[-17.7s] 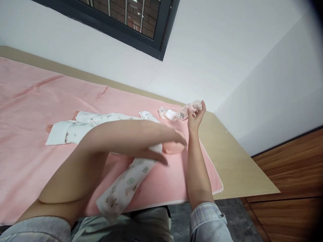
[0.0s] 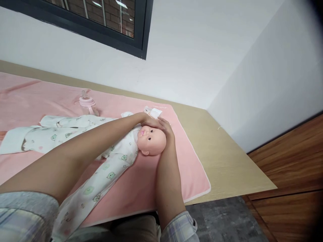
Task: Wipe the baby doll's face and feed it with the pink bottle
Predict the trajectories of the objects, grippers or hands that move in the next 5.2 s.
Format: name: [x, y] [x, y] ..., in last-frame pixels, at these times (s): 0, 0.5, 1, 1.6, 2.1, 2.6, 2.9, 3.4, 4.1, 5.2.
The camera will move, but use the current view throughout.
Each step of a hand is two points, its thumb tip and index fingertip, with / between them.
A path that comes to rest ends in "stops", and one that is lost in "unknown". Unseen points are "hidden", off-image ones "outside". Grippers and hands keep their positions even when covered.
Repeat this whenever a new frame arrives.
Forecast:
folded white wipe: [156, 113] [156, 113] [156, 113] [151, 113] [149, 112] [139, 123] [137, 129] [137, 132] [140, 135] [143, 132]
left hand: [167, 131]/[165, 135] [159, 122]/[154, 125] [154, 110]/[148, 115] [156, 109]/[145, 113] [153, 111]/[148, 111] [140, 122]/[139, 113] [138, 128]/[141, 125] [137, 129]/[141, 129] [139, 134]/[141, 135] [140, 129]/[144, 130]

